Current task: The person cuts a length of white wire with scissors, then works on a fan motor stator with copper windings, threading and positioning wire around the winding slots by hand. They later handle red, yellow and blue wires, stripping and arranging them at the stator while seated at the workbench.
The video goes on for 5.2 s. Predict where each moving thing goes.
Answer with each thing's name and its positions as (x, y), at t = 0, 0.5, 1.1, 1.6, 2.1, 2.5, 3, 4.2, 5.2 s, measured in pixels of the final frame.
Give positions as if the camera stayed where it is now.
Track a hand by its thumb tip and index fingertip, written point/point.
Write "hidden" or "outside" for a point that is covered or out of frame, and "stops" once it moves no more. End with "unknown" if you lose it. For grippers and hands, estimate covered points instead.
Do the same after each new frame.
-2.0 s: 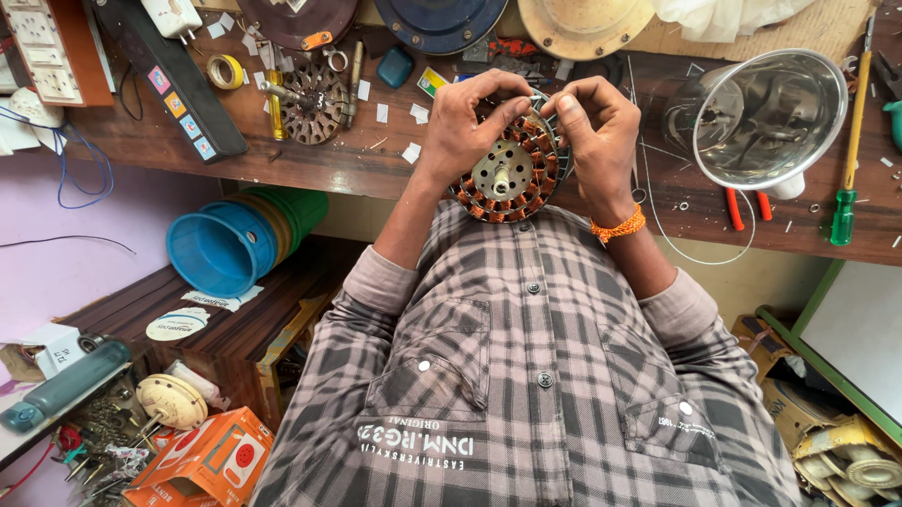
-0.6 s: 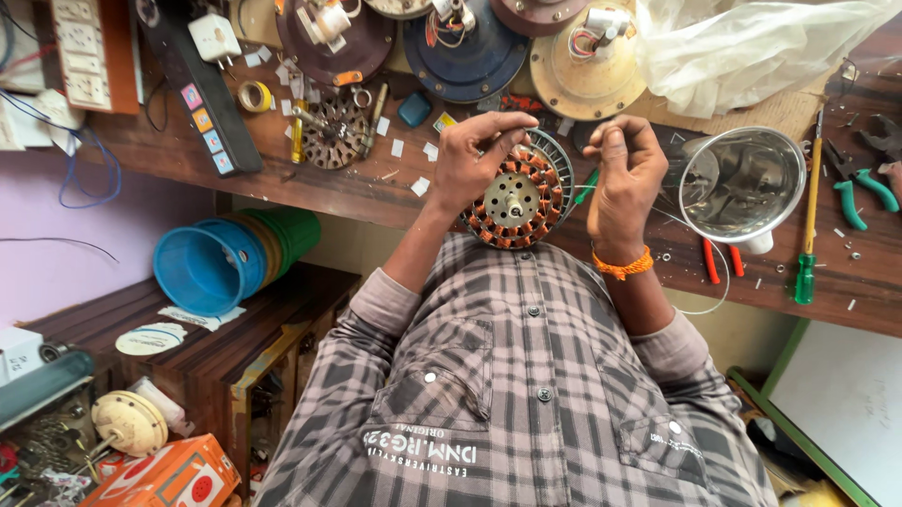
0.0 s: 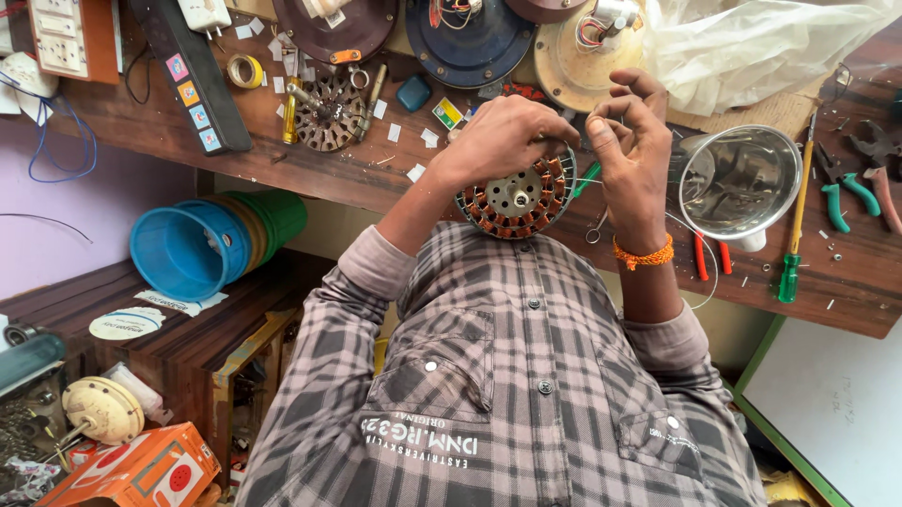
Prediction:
short white insulating sleeve: hidden hidden hidden (542, 142) (523, 134) (507, 112) (528, 133) (528, 140) (547, 152)
left hand: (560, 149)/(574, 142) (567, 108)/(570, 94) (513, 86)/(529, 63) (526, 136)/(533, 123) (513, 120)/(521, 110) (509, 111)/(516, 114) (516, 124)/(525, 125) (519, 136)/(528, 135) (536, 150)/(542, 140)
right hand: (590, 122)/(590, 120) (580, 124)/(571, 118) (593, 139)/(579, 129) (569, 144)/(566, 143) (572, 147)/(570, 152) (564, 138)/(563, 146) (561, 141)/(561, 149) (549, 149)/(549, 157) (564, 156)/(570, 151)

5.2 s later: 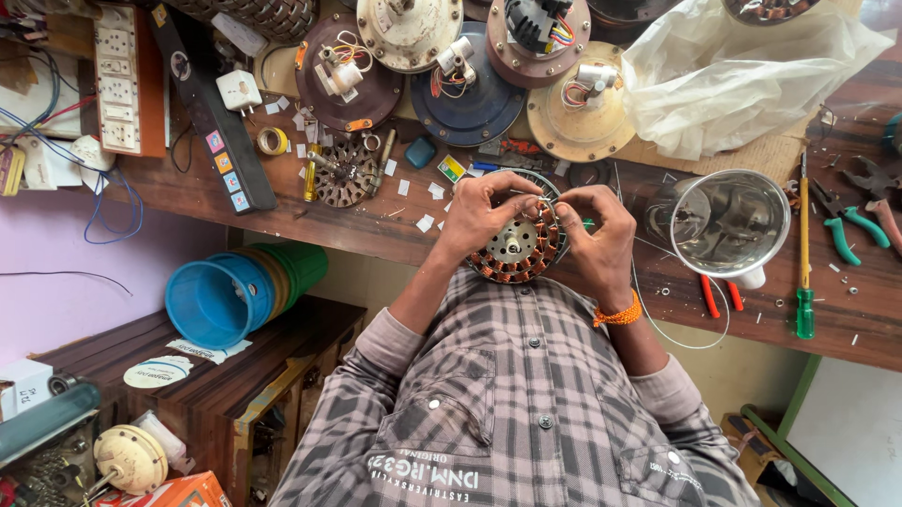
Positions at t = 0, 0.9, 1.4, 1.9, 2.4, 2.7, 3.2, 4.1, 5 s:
short white insulating sleeve: (544, 200) (546, 207) (532, 206) (567, 190) (554, 189) (552, 190) (549, 200) hidden (546, 229)
left hand: (533, 198)/(538, 189) (539, 211)/(540, 198) (542, 215)/(544, 155) (534, 201)/(536, 176) (549, 194)/(549, 183) (549, 200)/(548, 191) (545, 193)/(546, 184) (572, 214)/(577, 201) (420, 183)/(423, 182)
right hand: (560, 203)/(566, 198) (549, 211)/(552, 208) (549, 211)/(552, 203) (572, 203)/(573, 202) (558, 203)/(560, 200) (556, 204)/(559, 203) (560, 215)/(560, 212) (566, 226)/(574, 219) (561, 198)/(565, 190)

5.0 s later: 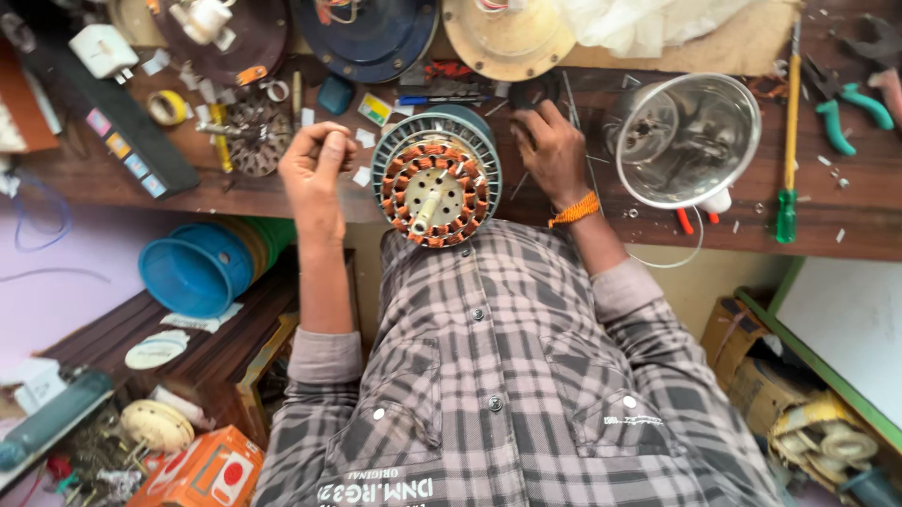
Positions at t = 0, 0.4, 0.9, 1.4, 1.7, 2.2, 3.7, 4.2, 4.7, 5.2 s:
short white insulating sleeve: hidden hidden (563, 143) (562, 179) (524, 220) (433, 237) hidden hidden hidden hidden
left hand: (339, 136)/(343, 133) (354, 188)/(358, 185) (431, 169)/(393, 129) (435, 142)/(433, 67) (410, 223)/(409, 202) (417, 232)/(427, 227) (446, 211)/(450, 195) (452, 209)/(457, 199) stops
right hand: (509, 122)/(512, 112) (501, 98)/(503, 89) (561, 145)/(571, 132) (570, 185)/(577, 179) (536, 230)/(545, 198) (465, 246)/(454, 218) (483, 209)/(482, 204) (475, 215)/(478, 211) stops

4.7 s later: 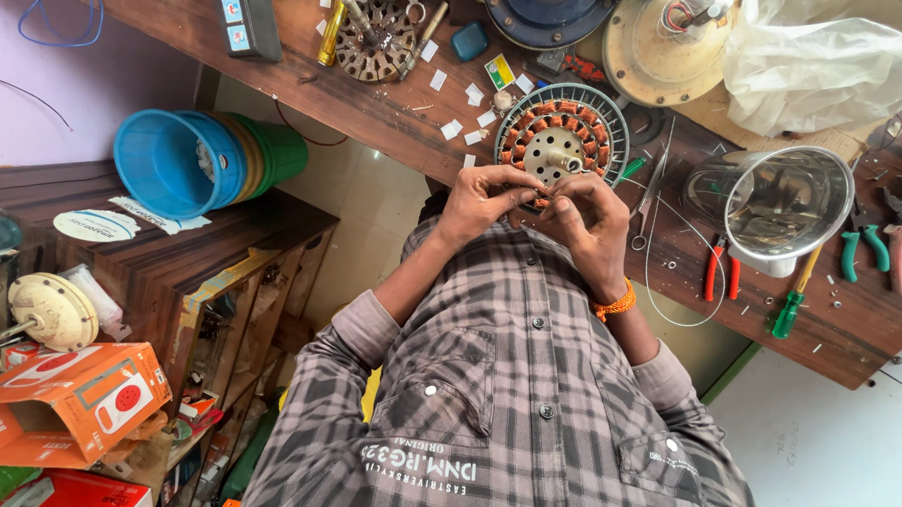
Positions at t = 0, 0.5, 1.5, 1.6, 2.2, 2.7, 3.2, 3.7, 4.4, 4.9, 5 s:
left hand: (530, 194)/(539, 188) (531, 194)/(539, 185) (543, 190)/(540, 175) (542, 193)/(543, 184) (545, 194)/(543, 188) (534, 199)/(535, 175) (571, 203)/(577, 191) (586, 194)/(600, 188) (579, 194)/(593, 182) (589, 193)/(605, 179) (584, 180)/(593, 161)
right hand: (559, 198)/(559, 197) (560, 201)/(558, 199) (564, 196)/(571, 184) (558, 193)/(565, 182) (564, 195)/(568, 182) (570, 194)/(574, 186) (600, 198)/(606, 187) (611, 192)/(604, 179) (611, 185)/(611, 179) (621, 189)/(627, 182) (618, 186)/(622, 180)

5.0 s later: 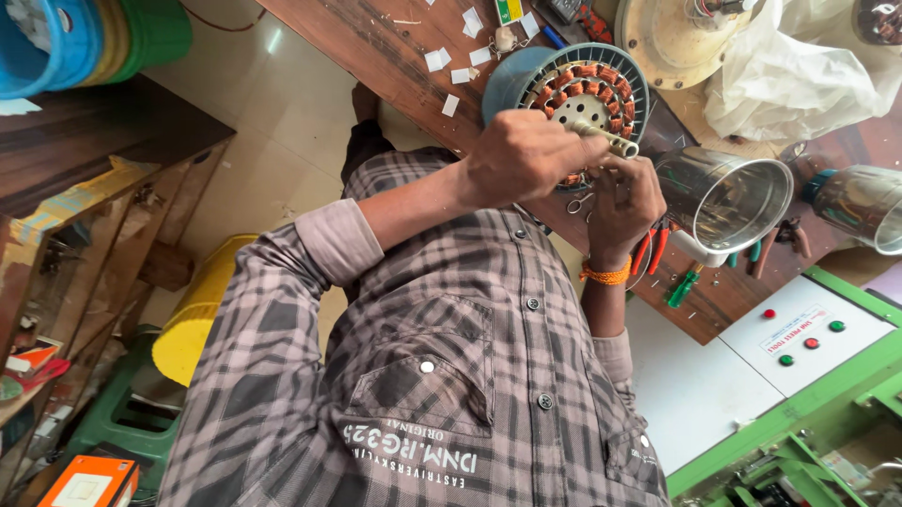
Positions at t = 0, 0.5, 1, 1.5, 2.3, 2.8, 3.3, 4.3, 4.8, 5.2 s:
copper-wound fan stator: (581, 117) (581, 117) (581, 117) (581, 117) (580, 127) (573, 131) (557, 119) (572, 121) (595, 129) (595, 129)
short white insulating sleeve: hidden hidden hidden (601, 192) (595, 183) (592, 177) (592, 177) (592, 177) (589, 167) (604, 151)
left hand: (588, 156)/(603, 138) (608, 175)/(619, 158) (610, 173)/(614, 154) (594, 105)/(592, 89) (534, 83)/(532, 80) (526, 99)/(526, 72) (536, 96)/(568, 39) (562, 43)/(593, 22) (556, 76)/(564, 49) (546, 183)/(546, 184)
right hand: (600, 162)/(608, 158) (620, 175)/(626, 168) (622, 174)/(625, 168) (613, 175)/(619, 168) (605, 179)/(606, 170) (649, 204)/(639, 201) (646, 206)/(633, 203) (598, 195)/(588, 193) (587, 159)/(592, 148) (597, 141)/(618, 126)

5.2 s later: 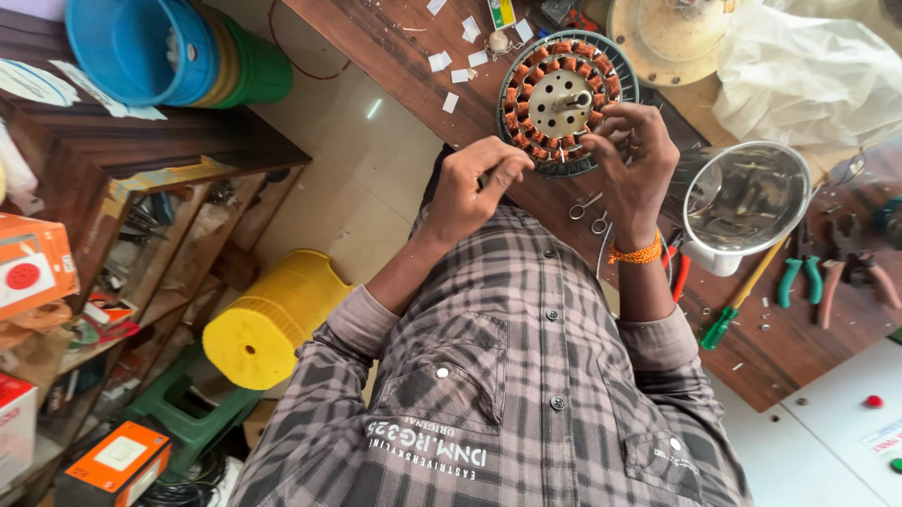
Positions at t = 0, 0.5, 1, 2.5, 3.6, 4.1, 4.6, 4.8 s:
copper-wound fan stator: (560, 103) (560, 103) (560, 103) (560, 103) (557, 109) (557, 113) (559, 125) (558, 130)
left hand: (518, 160)/(524, 167) (555, 174)/(563, 145) (556, 171)/(566, 153) (583, 163)/(593, 138) (585, 151)/(586, 138) (591, 150)/(588, 138) (582, 152)/(596, 134) (581, 165)/(596, 138)
right hand: (584, 133)/(605, 117) (588, 164)/(595, 147) (585, 166)/(591, 157) (609, 142)/(606, 152) (698, 142)/(694, 147) (620, 205)/(634, 205) (603, 152)/(612, 148) (616, 160)/(617, 169)

